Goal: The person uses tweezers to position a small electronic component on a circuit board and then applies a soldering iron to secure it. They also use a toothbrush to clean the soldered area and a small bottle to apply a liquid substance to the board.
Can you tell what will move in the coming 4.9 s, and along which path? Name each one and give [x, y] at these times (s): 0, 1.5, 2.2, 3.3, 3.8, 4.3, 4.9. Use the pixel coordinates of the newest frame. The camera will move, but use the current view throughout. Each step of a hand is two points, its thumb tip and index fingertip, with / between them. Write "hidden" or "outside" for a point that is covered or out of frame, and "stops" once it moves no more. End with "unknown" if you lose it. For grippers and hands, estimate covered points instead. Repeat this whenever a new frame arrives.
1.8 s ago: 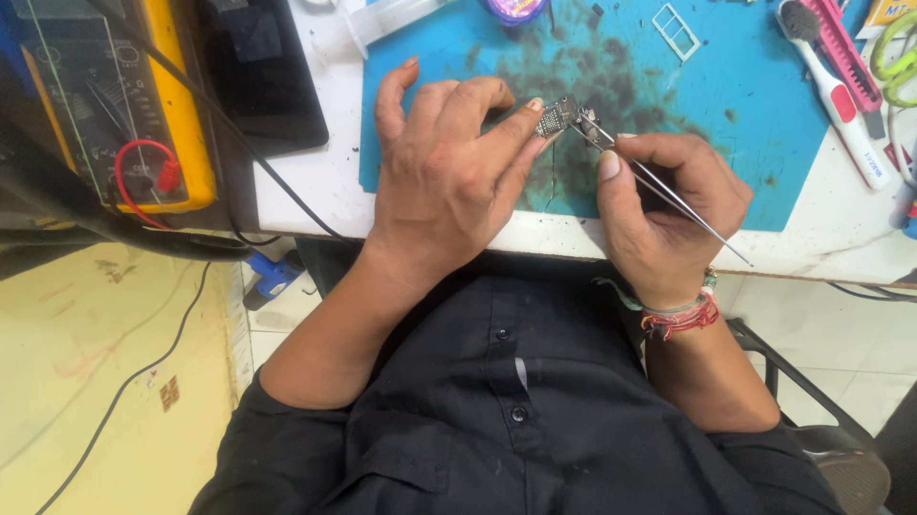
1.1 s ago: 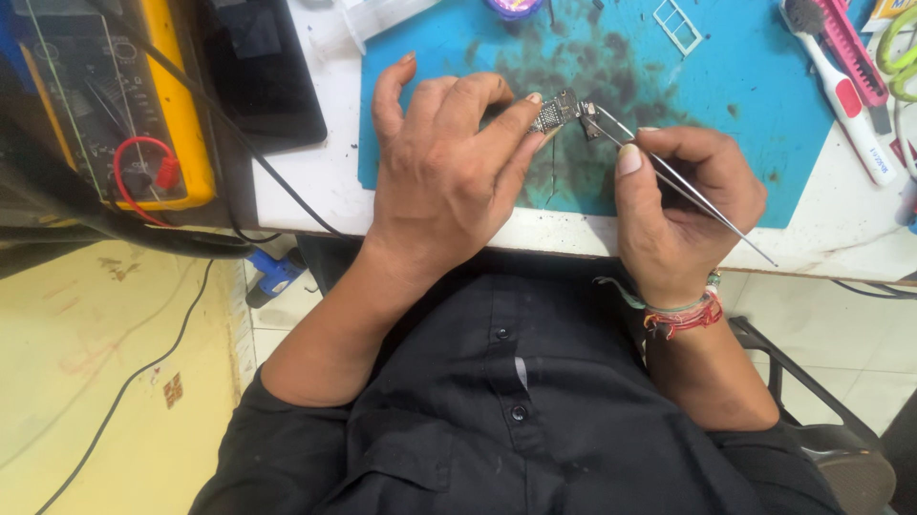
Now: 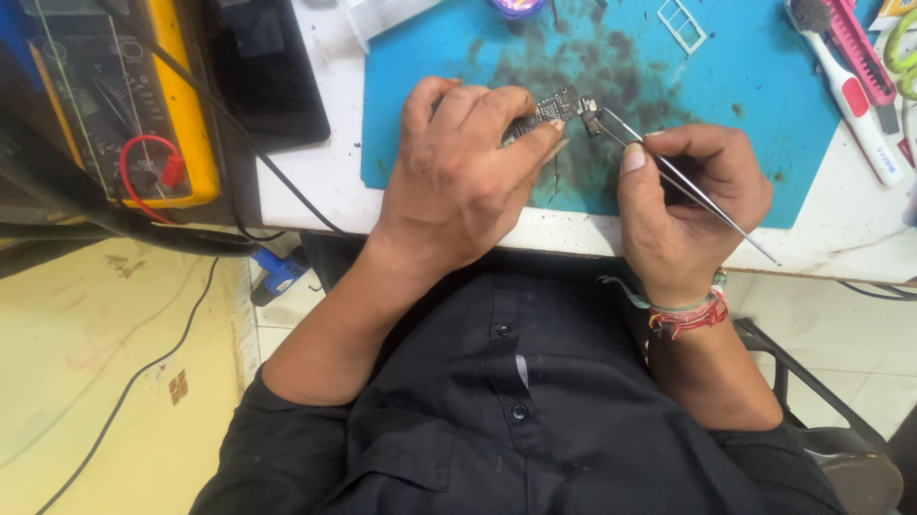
metal tweezers: [688, 186] [672, 148] [671, 158] [661, 160] [646, 184] stops
small narrow circuit board: [545, 113] [533, 48] [543, 116] [532, 109] [526, 93] stops
left hand: [542, 150]/[557, 123] [546, 143]/[543, 115] [550, 150]/[532, 85] [522, 143]/[542, 87] [535, 169]/[537, 121] stops
right hand: [636, 146]/[656, 152] [605, 140]/[626, 120] [634, 143]/[642, 126] [623, 144]/[635, 122] [603, 153]/[619, 148] stops

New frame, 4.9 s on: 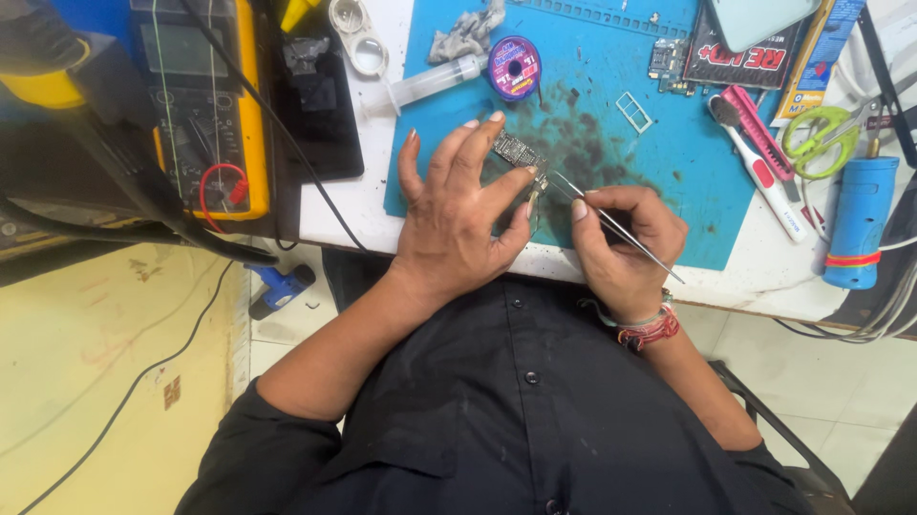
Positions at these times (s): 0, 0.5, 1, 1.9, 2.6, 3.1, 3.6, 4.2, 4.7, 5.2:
metal tweezers: [615, 227] [621, 222] [621, 219] [642, 213] [642, 215] [641, 216] [649, 212] [616, 228] [605, 235] [605, 233]
translucent flux syringe: [431, 82] [431, 82] [419, 59] [513, 186] [507, 190] [504, 192] [500, 173] [414, 76] stops
crumpled grey cloth: [466, 34] [466, 34] [438, 6] [427, 16] stops
left hand: [527, 212]/[527, 175] [509, 178]/[499, 123] [413, 81]/[387, 47] [514, 193]/[506, 176] [510, 193]/[500, 181] [508, 194]/[497, 184] [505, 179]/[495, 159] [528, 203]/[514, 153] [530, 207]/[517, 166] [529, 208]/[517, 165]
right hand: [581, 201]/[594, 200] [587, 198]/[599, 192] [587, 200]/[601, 190] [611, 205]/[612, 189] [607, 208]/[610, 194] [607, 209]/[607, 194] [619, 203]/[623, 187] [590, 216]/[597, 202] [578, 222]/[582, 209] [579, 219]/[583, 207]

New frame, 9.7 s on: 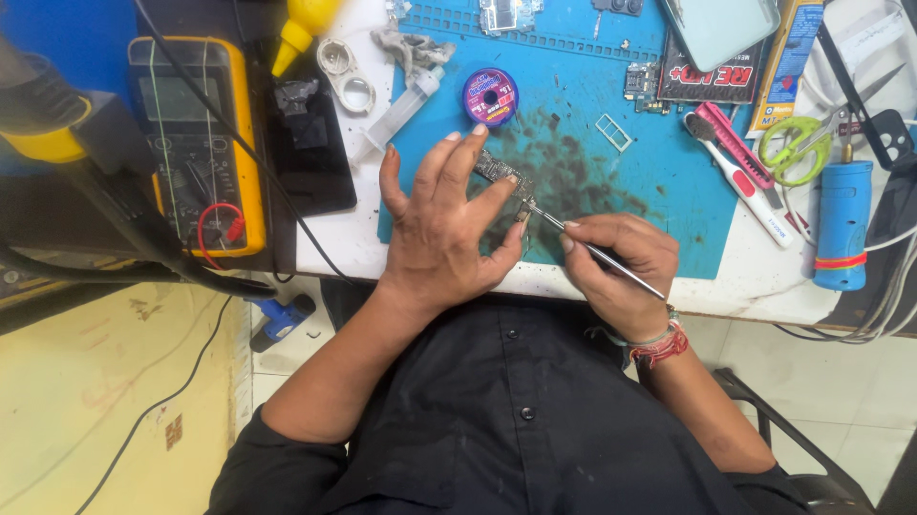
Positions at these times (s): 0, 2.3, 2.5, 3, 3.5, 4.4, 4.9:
metal tweezers: [596, 252] [587, 123] stops
corded soldering iron: hidden hidden [693, 122] [629, 193] [609, 261] [596, 263] [595, 263]
left hand: [521, 229]/[506, 185] [543, 320]/[553, 301] [534, 380]/[550, 365] [503, 221]/[495, 191] [500, 227]/[496, 179] stops

